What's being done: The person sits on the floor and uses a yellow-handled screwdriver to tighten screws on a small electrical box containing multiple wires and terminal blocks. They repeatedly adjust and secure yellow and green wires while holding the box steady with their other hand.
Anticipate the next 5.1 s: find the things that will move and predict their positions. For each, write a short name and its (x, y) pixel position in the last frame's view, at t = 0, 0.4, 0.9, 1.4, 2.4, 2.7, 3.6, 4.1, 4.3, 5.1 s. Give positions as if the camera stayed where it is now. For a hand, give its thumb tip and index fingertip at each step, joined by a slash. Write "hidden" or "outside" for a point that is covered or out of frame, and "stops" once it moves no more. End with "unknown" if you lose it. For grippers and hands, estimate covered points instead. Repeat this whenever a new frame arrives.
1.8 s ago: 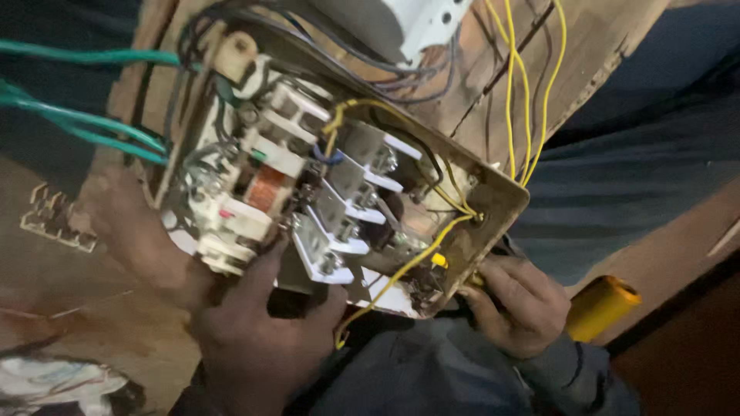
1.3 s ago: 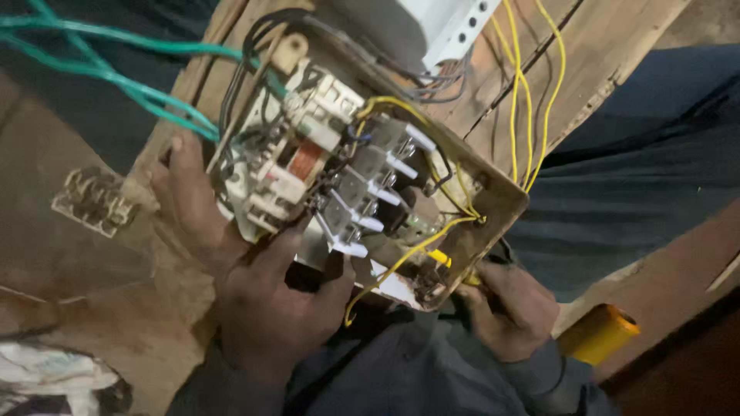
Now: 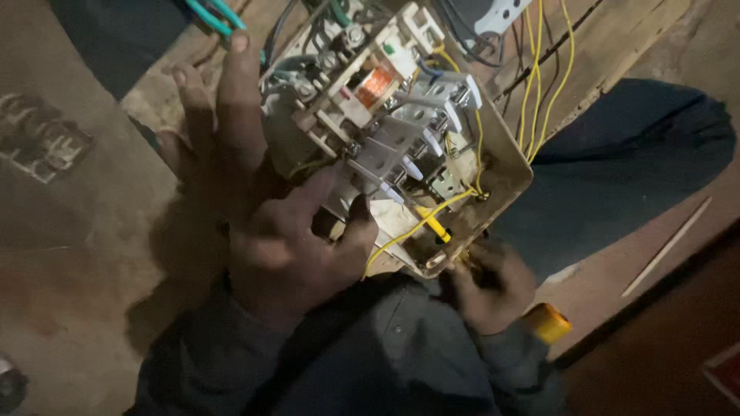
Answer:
yellow-handled screwdriver: (458, 248) (454, 260) (448, 247) (455, 240) hidden hidden (464, 267) (466, 261) (460, 273) (459, 254)
wired electrical box with wooden mounting board: (399, 144) (392, 153) (392, 149) (379, 136) (354, 74) (363, 83) (372, 73) (411, 66) (420, 109) (380, 158)
left hand: (369, 217)/(352, 163) (364, 213)/(356, 154) (355, 203)/(363, 151) (372, 182)/(347, 157) (298, 109)/(281, 134) (307, 111)/(286, 129) (334, 111)/(302, 103) (375, 142)/(333, 100) (381, 150)/(374, 63) (336, 210)/(344, 150)
right hand: (454, 262)/(473, 247) (456, 272)/(471, 258) (453, 267)/(467, 251) (462, 257)/(469, 243) (484, 282)/(485, 277) (489, 281)/(485, 278) (482, 270)/(475, 266) (480, 288)/(477, 275) (485, 316)/(496, 289) (516, 298)/(499, 270)

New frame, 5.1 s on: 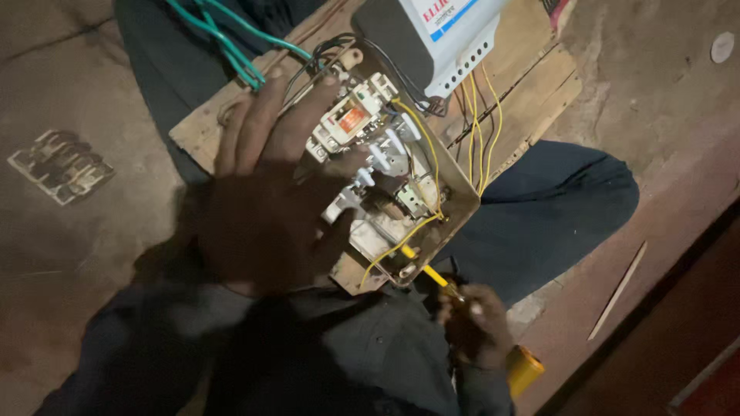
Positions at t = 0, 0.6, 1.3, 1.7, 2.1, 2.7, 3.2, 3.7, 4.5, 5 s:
yellow-handled screwdriver: (434, 275) (429, 270) (428, 269) (426, 268) (411, 262) (524, 319) (530, 178) (428, 173) (581, 103) (485, 115)
wired electrical box with wooden mounting board: (376, 168) (366, 177) (367, 171) (371, 168) (374, 162) (365, 168) (341, 166) (344, 147) (332, 137) (347, 108)
left hand: (343, 208)/(354, 159) (329, 208)/(358, 167) (327, 209)/(352, 164) (327, 209)/(353, 158) (333, 207)/(362, 151) (342, 207)/(360, 161) (345, 226)/(347, 194) (327, 168)/(294, 100) (317, 178)/(287, 126) (313, 140)/(284, 48)
right hand: (482, 308)/(467, 287) (472, 292)/(446, 269) (468, 289)/(440, 275) (461, 287)/(436, 275) (445, 290)/(433, 272) (541, 346)/(506, 332) (393, 258)/(454, 186) (342, 225)/(407, 133) (536, 178)/(553, 151) (395, 179)/(449, 106)

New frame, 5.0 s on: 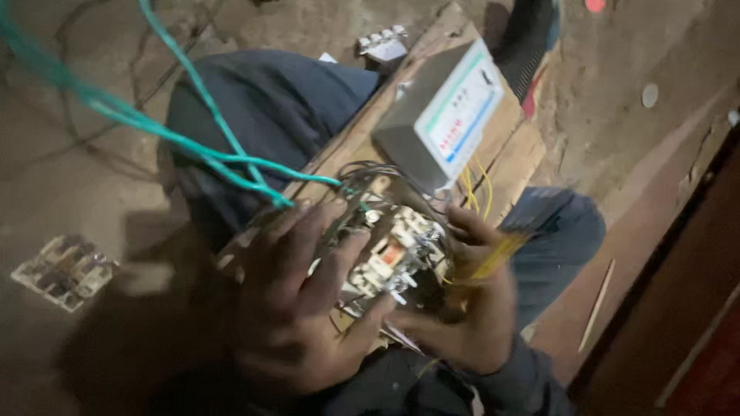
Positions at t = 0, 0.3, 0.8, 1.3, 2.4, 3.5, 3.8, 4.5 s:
yellow-handled screwdriver: (497, 257) (477, 268) (493, 291) (420, 288) (356, 318) (373, 250) (308, 291) (340, 261)
wired electrical box with wooden mounting board: (387, 260) (400, 256) (394, 259) (374, 285) (353, 301) (380, 300) (379, 302) (380, 294)
left hand: (367, 301)/(350, 241) (377, 278)/(364, 233) (379, 276)/(371, 237) (326, 304)/(318, 262) (197, 155)/(190, 134) (346, 328)/(296, 266) (316, 293)/(294, 259) (322, 285)/(286, 261)
right hand: (423, 305)/(466, 245) (404, 306)/(469, 234) (412, 305)/(465, 270) (356, 328)/(409, 251) (362, 323)/(370, 294) (417, 275)/(402, 241) (387, 271)/(365, 244) (395, 236)/(382, 212)

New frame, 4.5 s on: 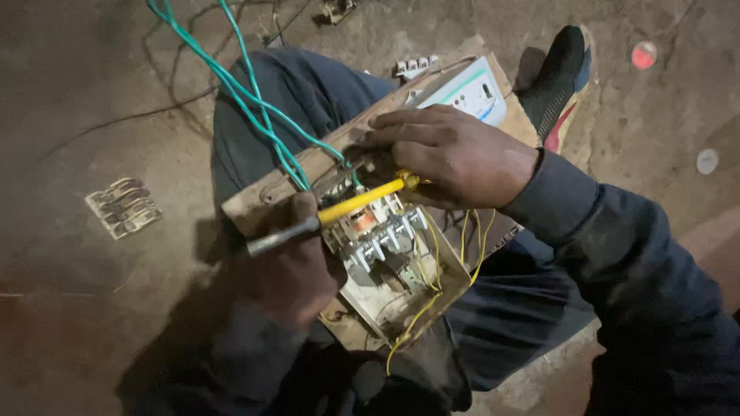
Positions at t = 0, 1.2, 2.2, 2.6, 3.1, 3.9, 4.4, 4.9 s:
yellow-handled screwdriver: (353, 205) (413, 218) (385, 228) (367, 214) (383, 234) (400, 187) (471, 234) (406, 205)
wired electrical box with wooden mounting board: (382, 248) (374, 217) (363, 216) (361, 216) (366, 229) (387, 188) (388, 230) (387, 224)
left hand: (330, 238)/(305, 196) (316, 208)/(314, 169) (316, 215)/(310, 171) (307, 210)/(304, 165) (322, 224)/(301, 170) (329, 228)/(306, 183) (339, 246)/(310, 177) (377, 262)/(359, 227)
right hand: (407, 195)/(400, 164) (420, 187)/(441, 166) (397, 165)/(411, 152) (390, 176)/(390, 149) (408, 176)/(399, 161) (419, 147)/(416, 121) (463, 203)/(491, 194) (384, 273)/(450, 188)

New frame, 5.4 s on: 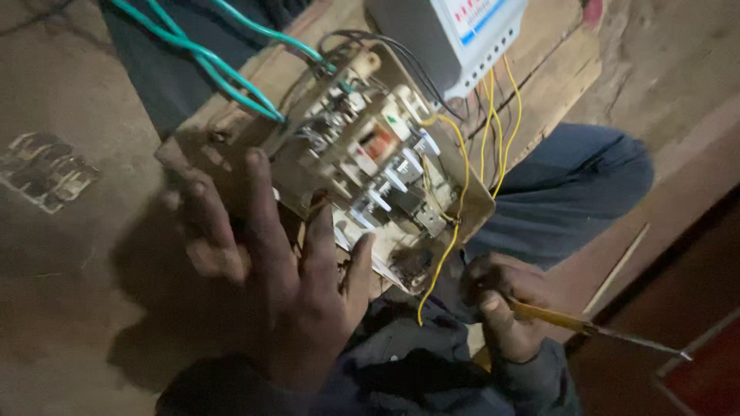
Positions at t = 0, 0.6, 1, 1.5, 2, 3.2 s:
yellow-handled screwdriver: (555, 319) (471, 161) (460, 172) (462, 169) (450, 167) (463, 308)
wired electrical box with wooden mounting board: (382, 173) (386, 191) (396, 198) (394, 196) (385, 204) (357, 201)
left hand: (367, 245)/(325, 215) (394, 238)/(387, 219) (393, 233)/(392, 213) (382, 227)/(387, 204) (381, 238)/(387, 215) (364, 229)/(373, 215)
right hand: (491, 297)/(486, 303) (459, 195)/(455, 181) (458, 211)/(447, 170) (459, 205)/(446, 178) (448, 204)/(435, 182) (475, 322)/(459, 290)

